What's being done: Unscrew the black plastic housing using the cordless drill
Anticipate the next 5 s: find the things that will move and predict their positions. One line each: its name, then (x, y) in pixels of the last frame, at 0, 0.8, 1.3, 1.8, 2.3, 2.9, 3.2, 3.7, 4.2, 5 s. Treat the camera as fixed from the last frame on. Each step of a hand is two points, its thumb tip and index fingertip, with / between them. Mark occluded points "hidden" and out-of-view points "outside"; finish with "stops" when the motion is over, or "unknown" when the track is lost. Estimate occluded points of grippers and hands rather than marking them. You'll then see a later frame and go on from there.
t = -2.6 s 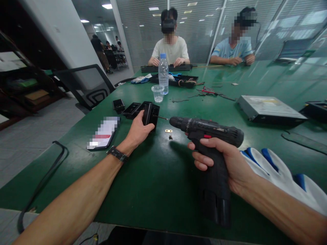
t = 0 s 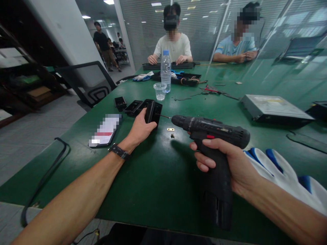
right hand: (202, 141)/(194, 146) (201, 142)/(194, 147) (202, 142)/(194, 148) (202, 142)/(194, 148) (202, 142)/(194, 147) (202, 141)/(195, 148) (201, 143)/(193, 151) (201, 143)/(194, 151) (201, 142)/(195, 150) (201, 143)/(198, 152)

